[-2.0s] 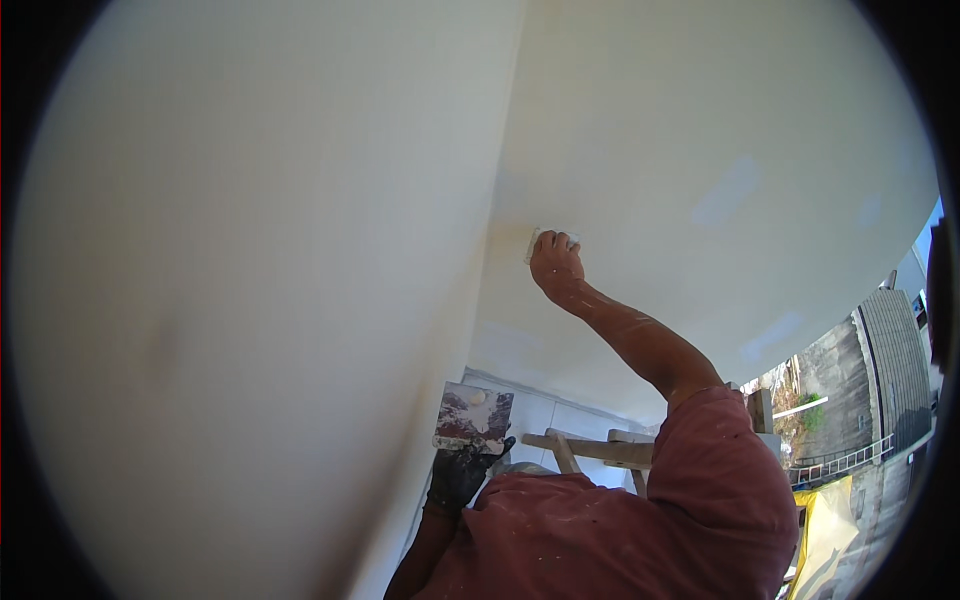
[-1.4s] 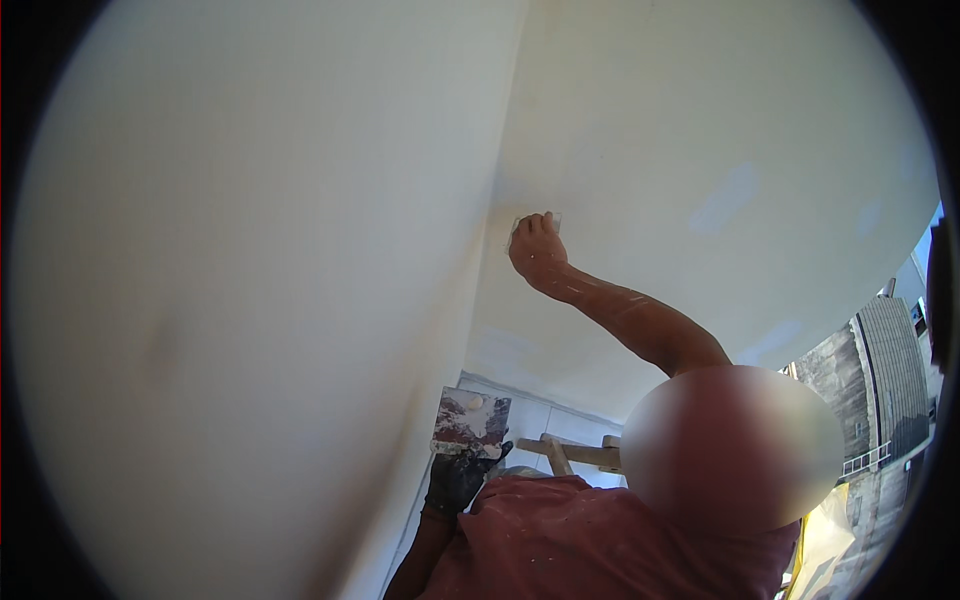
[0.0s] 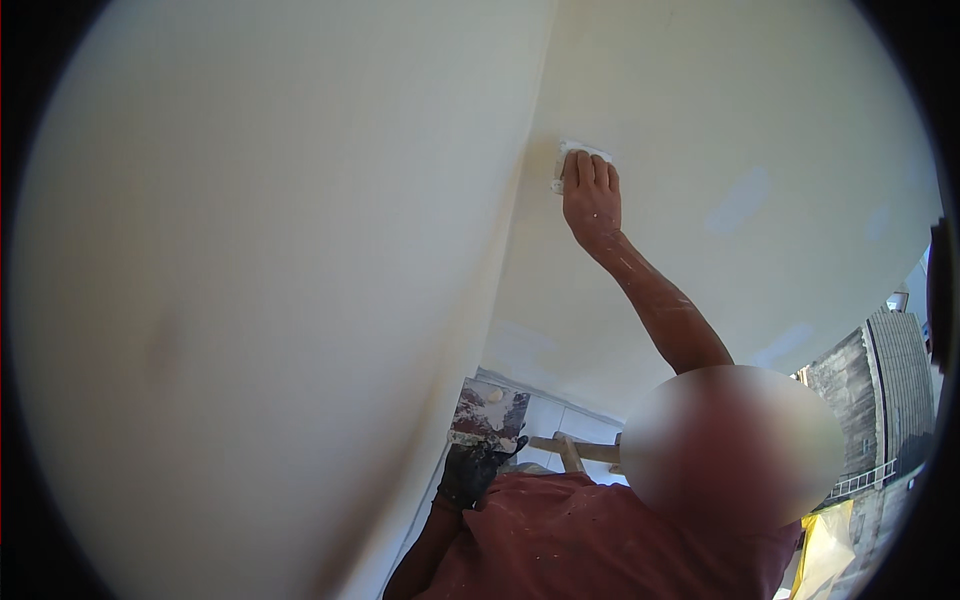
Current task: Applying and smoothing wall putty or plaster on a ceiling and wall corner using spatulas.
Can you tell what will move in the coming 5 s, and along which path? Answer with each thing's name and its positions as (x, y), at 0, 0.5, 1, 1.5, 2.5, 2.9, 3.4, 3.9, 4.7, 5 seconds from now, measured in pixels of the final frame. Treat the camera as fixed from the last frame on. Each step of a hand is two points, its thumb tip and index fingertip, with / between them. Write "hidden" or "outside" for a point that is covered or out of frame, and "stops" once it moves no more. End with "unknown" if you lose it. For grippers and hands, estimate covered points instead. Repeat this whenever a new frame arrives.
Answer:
putty-stained metal scraper: (579, 163) (574, 226) (544, 132) (536, 65) outside outside (515, 32) (623, 69) (641, 150) (570, 165)
putty-stained metal scraper: (489, 414) (491, 419) (493, 419) (494, 398) (506, 402) (497, 408) stops
left hand: (501, 453)/(522, 442) (497, 458)/(519, 442) (496, 444)/(509, 427) (479, 418)/(499, 392) (508, 435)/(513, 399) (497, 440)/(504, 403) (495, 427)/(504, 390) (495, 426)/(506, 394) (495, 432)/(505, 398) (489, 427)/(505, 392)
right hand: (575, 179)/(576, 153) (570, 241)/(574, 223) (536, 149)/(540, 127) (578, 67)/(594, 65) outside outside (555, 47)/(489, 45) (665, 83)/(635, 54) (658, 174)/(619, 140) (585, 186)/(556, 161)

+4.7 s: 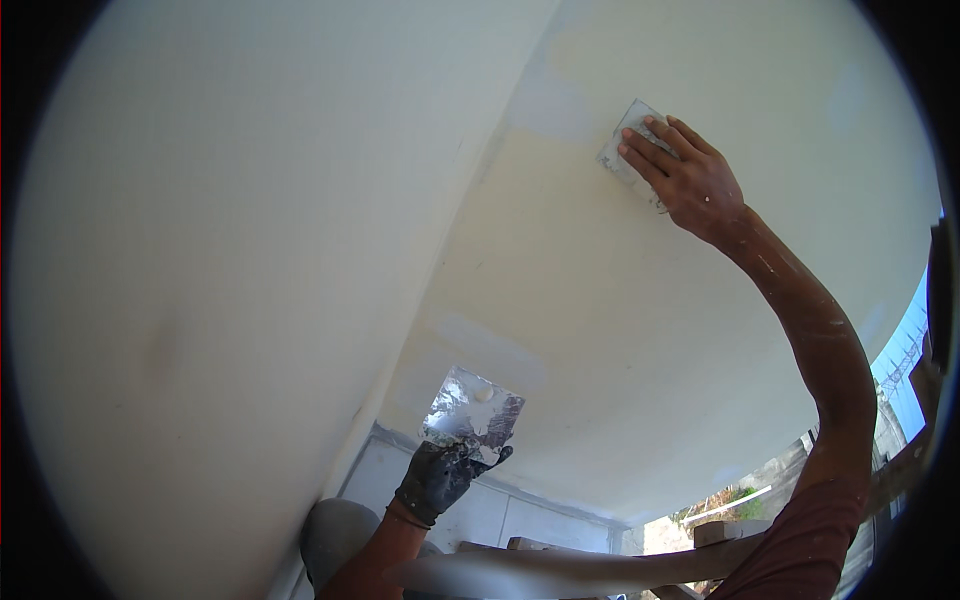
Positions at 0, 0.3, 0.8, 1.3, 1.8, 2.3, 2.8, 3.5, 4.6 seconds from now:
putty-stained metal scraper: (643, 153) (600, 146) (601, 137) (599, 72) (676, 163) (634, 180) (588, 200) (543, 173) (587, 380)
left hand: (470, 445)/(479, 410) (465, 436)/(479, 403) (460, 435)/(476, 406) (470, 441)/(482, 406) (470, 441)/(477, 415) (469, 443)/(479, 407) (466, 438)/(479, 406) (464, 438)/(480, 411) (443, 429)/(455, 408)
right hand: (653, 174)/(630, 143) (608, 165)/(590, 141) (619, 156)/(605, 142) (609, 81)/(590, 66) (689, 176)/(671, 157) outside (591, 216)/(579, 194) (552, 196)/(544, 182) (583, 390)/(595, 361)

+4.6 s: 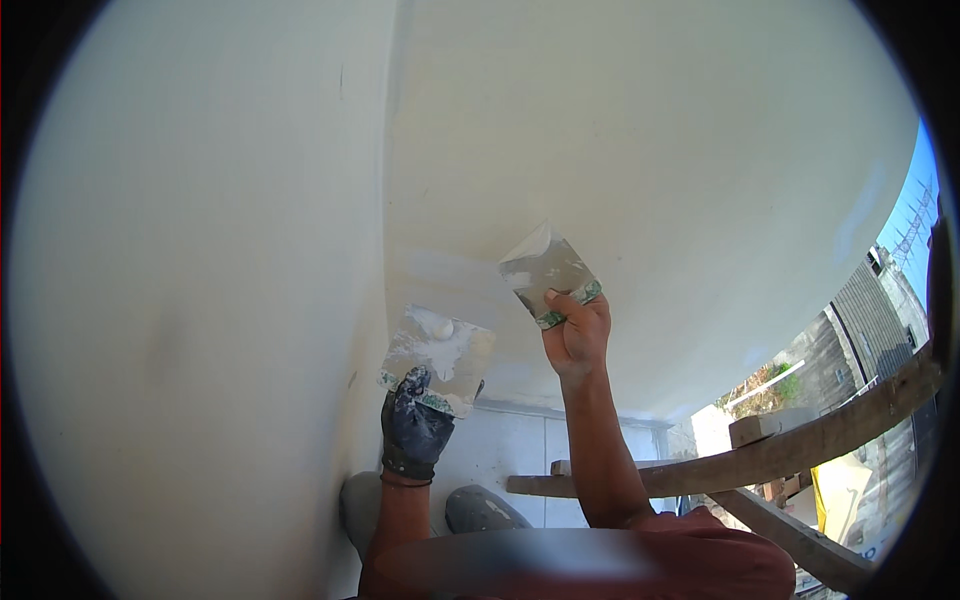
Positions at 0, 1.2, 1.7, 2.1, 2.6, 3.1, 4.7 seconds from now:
putty-stained metal scraper: (549, 276) (493, 357) (493, 15) (426, 78) (575, 82) (486, 111) (548, 140)
putty-stained metal scraper: (438, 358) (438, 359) (485, 369) (485, 366) (485, 365) (472, 371) (476, 370)
left hand: (411, 374)/(423, 348) (439, 395)/(440, 366) (469, 399)/(491, 356) (472, 395)/(488, 355) (482, 391)/(486, 359) (475, 393)/(479, 354) (472, 404)/(480, 363)
right hand: (548, 289)/(553, 252) (514, 342)/(500, 340) (517, 39)/(497, 20) (440, 105)/(423, 94) (587, 120)/(567, 99) (507, 148)/(491, 130) (560, 187)/(557, 174)

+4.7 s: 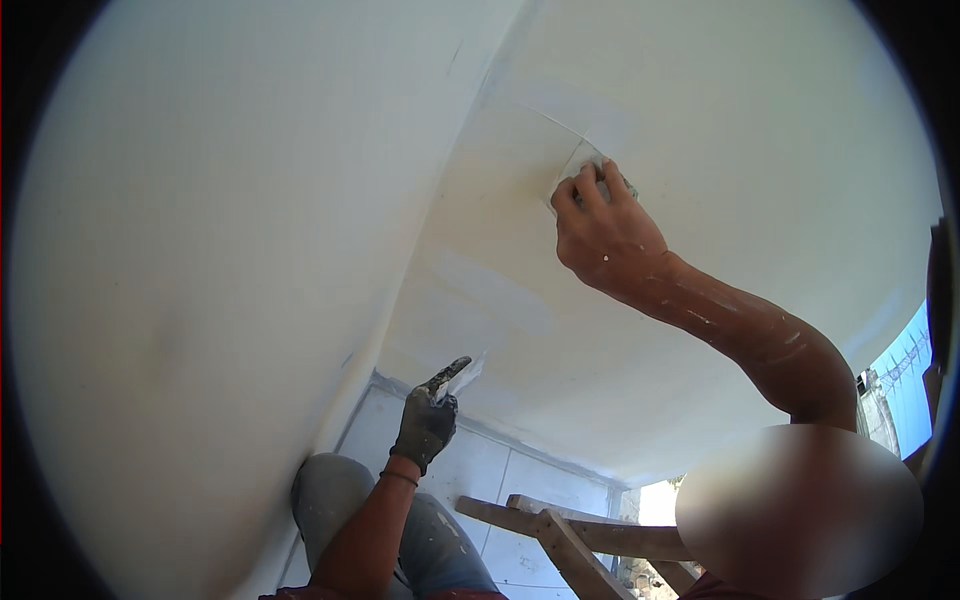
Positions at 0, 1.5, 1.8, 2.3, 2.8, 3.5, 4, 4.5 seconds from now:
putty-stained metal scraper: (588, 177) (567, 115) (663, 190) (587, 73) (676, 145) (623, 101) (643, 50) (616, 82)
right hand: (588, 224)/(588, 211) (569, 150)/(570, 141) (666, 224)/(664, 205) (600, 97)/(592, 85) (679, 171)/(670, 153) (633, 136)/(641, 139) (651, 67)/(656, 69) (623, 96)/(642, 113)

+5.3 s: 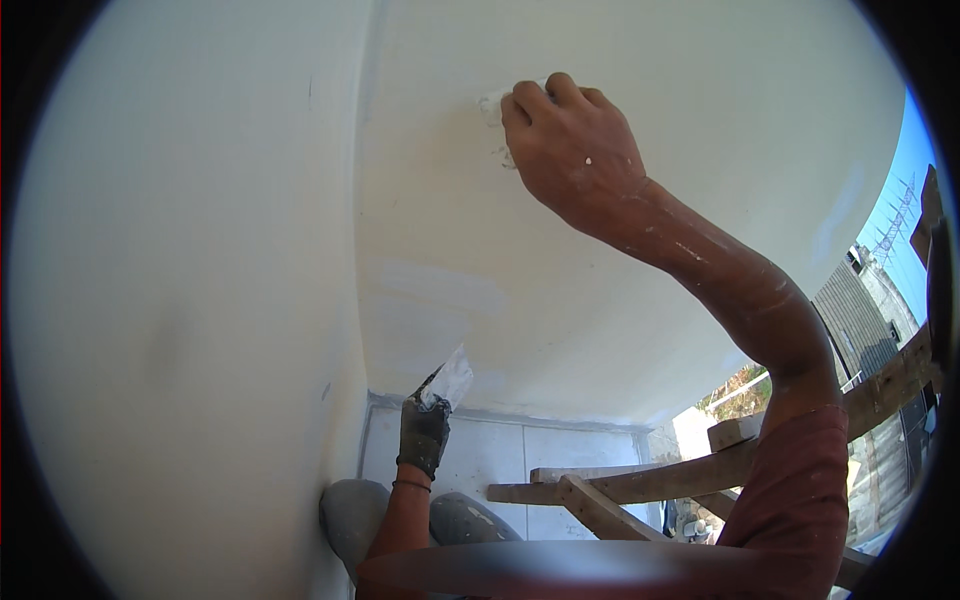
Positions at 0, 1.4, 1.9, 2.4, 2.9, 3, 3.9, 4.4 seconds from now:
putty-stained metal scraper: (513, 117) (553, 348) (558, 353) (548, 258) (438, 331) (428, 368) (414, 395) (440, 406)
putty-stained metal scraper: (447, 378) (404, 388) (393, 387) (394, 385) (352, 376) (361, 381) (378, 375) (362, 385)
left hand: (448, 401)/(448, 379) (395, 406)/(395, 392) (390, 407)/(387, 396) (394, 416)/(391, 405) (383, 406)/(379, 400) (392, 406)/(388, 399) (391, 412)/(393, 403) (362, 397)/(359, 386)
right hand: (534, 136)/(543, 131) (535, 365)/(555, 335) (548, 366)/(571, 346) (524, 280)/(561, 260) (442, 369)/(466, 324) (439, 404)/(442, 359) (424, 418)/(422, 375) (440, 418)/(443, 402)

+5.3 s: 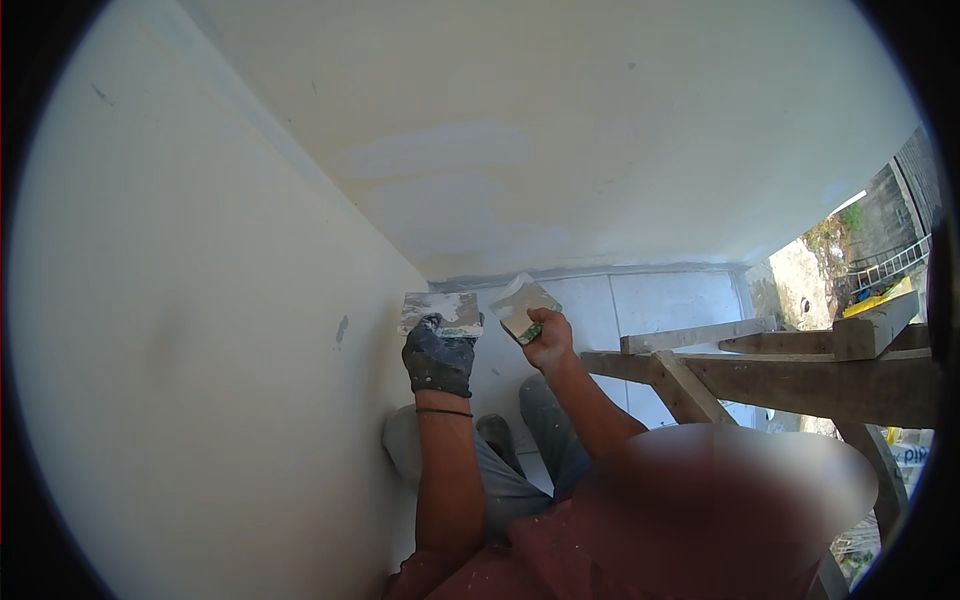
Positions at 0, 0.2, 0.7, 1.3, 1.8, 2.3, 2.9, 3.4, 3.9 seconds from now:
putty-stained metal scraper: (525, 307) (529, 302) (547, 149) (536, 125) (508, 49) (594, 9) outside (572, 121) (623, 116)
right hand: (529, 310)/(524, 299) (537, 299)/(533, 285) (577, 188)/(544, 131) (552, 159)/(525, 111) (524, 80)/(498, 34) (591, 67)/(578, 6) (626, 12)/outside (596, 162)/(582, 110) (639, 151)/(625, 102)

